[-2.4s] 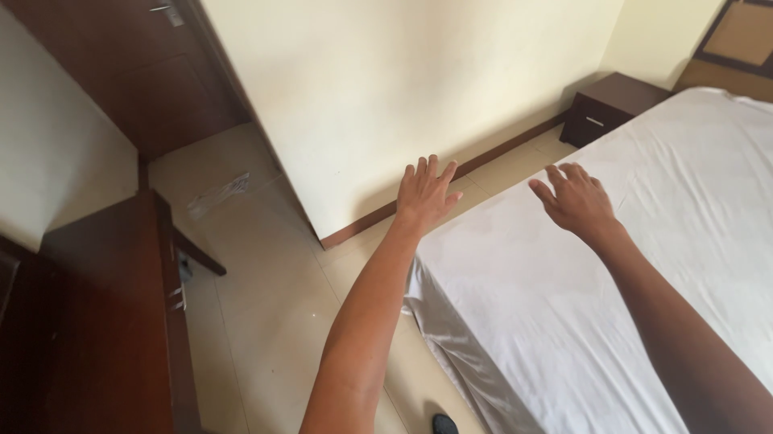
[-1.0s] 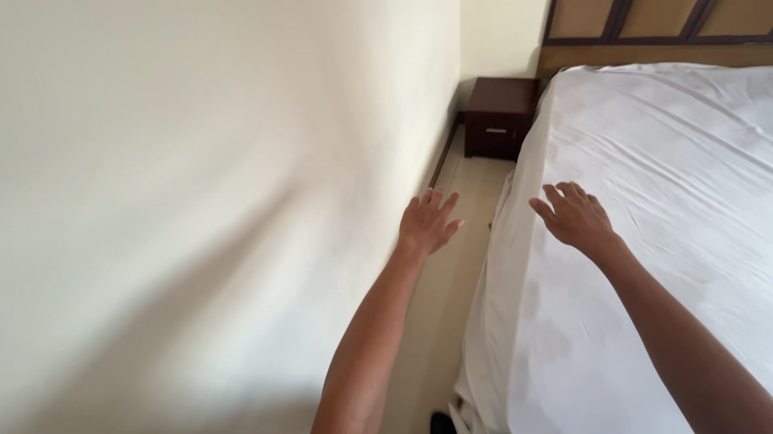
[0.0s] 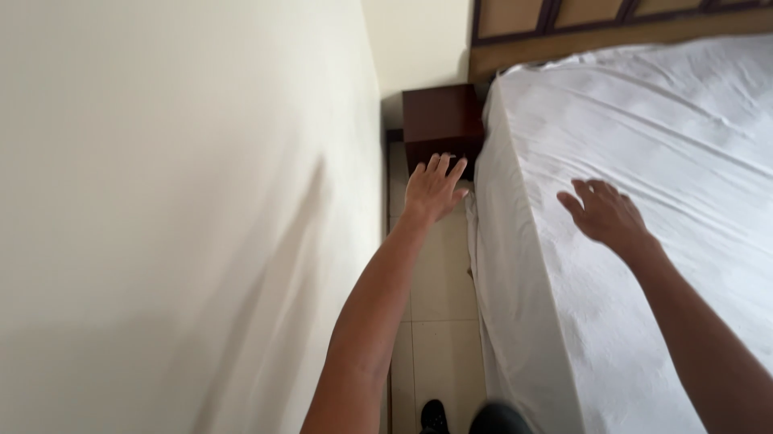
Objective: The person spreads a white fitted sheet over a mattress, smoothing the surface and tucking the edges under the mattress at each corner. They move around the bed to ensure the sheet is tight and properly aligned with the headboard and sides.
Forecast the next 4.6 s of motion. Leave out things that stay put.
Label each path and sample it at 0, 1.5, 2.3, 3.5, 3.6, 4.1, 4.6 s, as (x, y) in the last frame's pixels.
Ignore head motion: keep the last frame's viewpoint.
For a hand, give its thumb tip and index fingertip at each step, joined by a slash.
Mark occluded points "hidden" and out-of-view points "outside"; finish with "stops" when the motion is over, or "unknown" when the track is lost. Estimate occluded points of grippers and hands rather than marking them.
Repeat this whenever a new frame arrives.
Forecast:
white fitted sheet: (646, 205) (646, 205) (646, 205) (545, 150) (549, 152) (561, 151) (549, 132)
left hand: (465, 191)/(462, 159) (466, 55)/(471, 37) (439, 116)/(449, 99) (451, 150)/(451, 152) (450, 150)/(450, 153) (487, 160)/(481, 155) (478, 129)/(485, 109)
right hand: (562, 197)/(576, 184) (515, 56)/(529, 49) (466, 115)/(475, 102) (491, 133)/(489, 124) (487, 134)/(490, 123) (487, 130)/(499, 116) (480, 129)/(494, 112)

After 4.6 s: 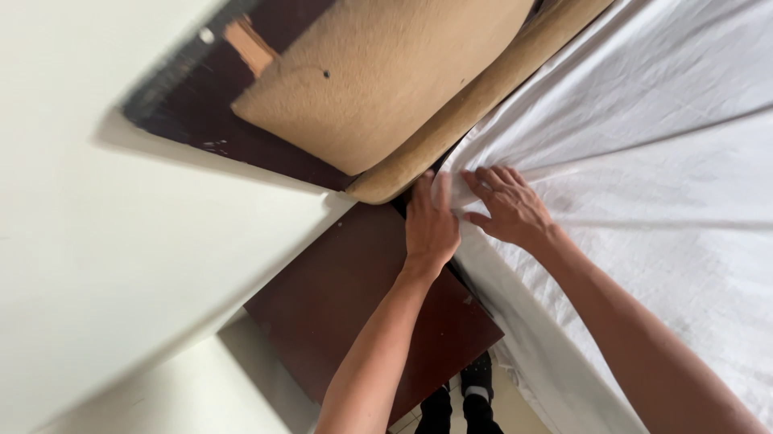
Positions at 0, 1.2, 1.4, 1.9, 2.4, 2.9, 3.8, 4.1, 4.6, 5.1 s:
white fitted sheet: (640, 217) (621, 136) stops
left hand: (450, 213)/(444, 172) (405, 139)/(407, 126) (423, 143)/(418, 139) (491, 133)/(469, 95) (645, 159)/(637, 85) outside outside outside outside outside
right hand: (464, 222)/(466, 174) (519, 150)/(534, 91) (555, 157)/(576, 87) (651, 195)/(680, 116) outside outside outside outside outside outside

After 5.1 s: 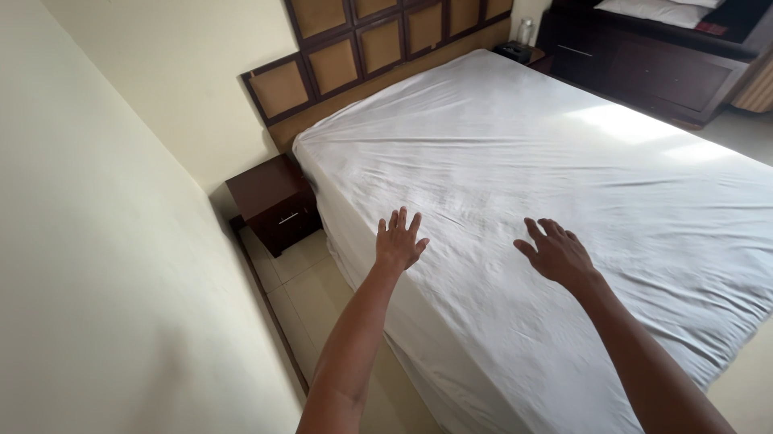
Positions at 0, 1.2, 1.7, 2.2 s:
left hand: (427, 240)/(417, 212) (570, 318)/(549, 279) (633, 327)/(607, 302) (701, 299)/(673, 258)
right hand: (517, 242)/(529, 219) (701, 336)/(707, 299) (755, 364)/(763, 329) outside

